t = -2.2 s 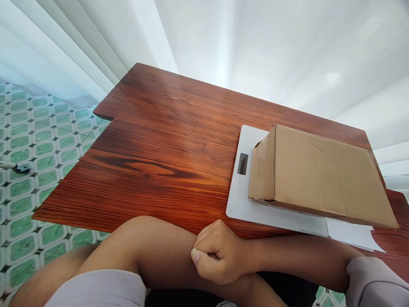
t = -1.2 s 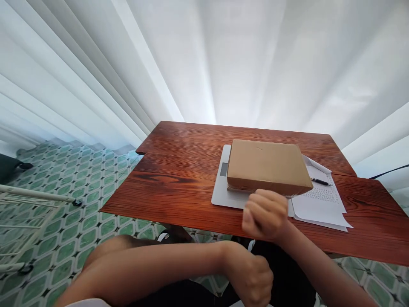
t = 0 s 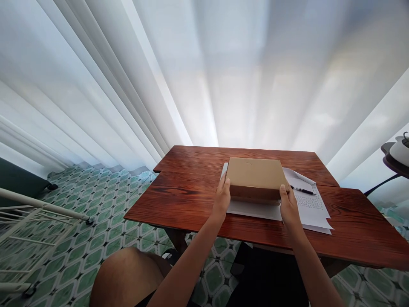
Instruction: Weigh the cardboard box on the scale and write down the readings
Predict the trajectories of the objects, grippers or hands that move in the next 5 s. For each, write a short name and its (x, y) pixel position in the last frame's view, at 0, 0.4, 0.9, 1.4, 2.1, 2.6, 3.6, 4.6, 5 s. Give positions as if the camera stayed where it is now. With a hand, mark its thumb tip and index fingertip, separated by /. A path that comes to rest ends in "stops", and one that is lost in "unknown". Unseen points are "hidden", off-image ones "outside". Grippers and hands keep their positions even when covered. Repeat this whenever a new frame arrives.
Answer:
brown cardboard box: (256, 179) (255, 179) (243, 175) (217, 175) (192, 178) (191, 181) (190, 181) (182, 183) (182, 183)
left hand: (227, 178)/(226, 171) (226, 178)/(224, 171) (211, 178)/(211, 170) (182, 181)/(184, 172) (154, 185)/(156, 177) (153, 187)/(156, 179) (153, 188)/(156, 179) (247, 198)/(259, 191) (298, 239)/(303, 235)
right hand: (283, 183)/(282, 176) (282, 183)/(281, 175) (267, 178)/(269, 170) (237, 176)/(241, 168) (206, 178)/(212, 169) (202, 180)/(209, 171) (200, 181)/(208, 172) (252, 179)/(247, 185) (283, 187)/(278, 188)

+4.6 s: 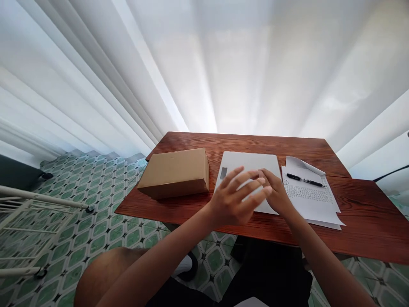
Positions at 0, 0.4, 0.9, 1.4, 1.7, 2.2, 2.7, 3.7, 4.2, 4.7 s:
black ballpoint pen: (305, 180) (305, 180) (301, 179) (322, 178) (336, 192) (327, 197) (325, 197) (326, 196) (326, 195) (344, 194)
left hand: (253, 198)/(269, 190) (309, 242)/(316, 237) (325, 242)/(328, 235) (321, 240)/(325, 233) (320, 242)/(323, 234) (320, 240)/(320, 234) stops
right hand: (258, 173)/(252, 179) (292, 181)/(286, 181) (315, 181)/(312, 177) (319, 180)/(321, 181) (314, 185)/(314, 186) (298, 190)/(307, 199) (297, 191)/(306, 200) (299, 191)/(307, 200) (300, 191)/(308, 200) (319, 179)/(321, 183)

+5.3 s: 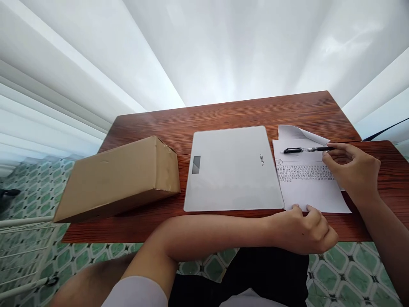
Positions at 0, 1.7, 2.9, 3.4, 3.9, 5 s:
brown cardboard box: (121, 178) (121, 178) (127, 181) (130, 180) (126, 182) (168, 155)
left hand: (319, 231)/(315, 230) (105, 227)/(113, 224) (59, 196)/(63, 183) (70, 197)/(84, 187) (63, 199)/(77, 187) (77, 191)/(100, 158)

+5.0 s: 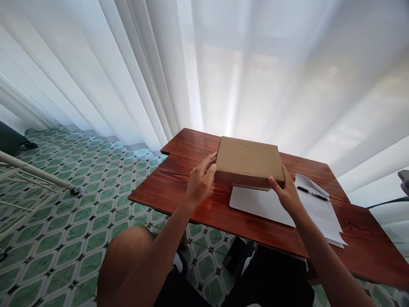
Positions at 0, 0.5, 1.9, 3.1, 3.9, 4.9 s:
brown cardboard box: (249, 163) (277, 171) (280, 181) stops
left hand: (214, 163)/(218, 152) (241, 172)/(246, 159) (250, 177)/(252, 171) outside outside outside
right hand: (268, 176)/(277, 160) (297, 186)/(305, 172) (303, 193)/(305, 181) (222, 223)/(235, 232) (199, 200)/(214, 211) (199, 203)/(214, 211)

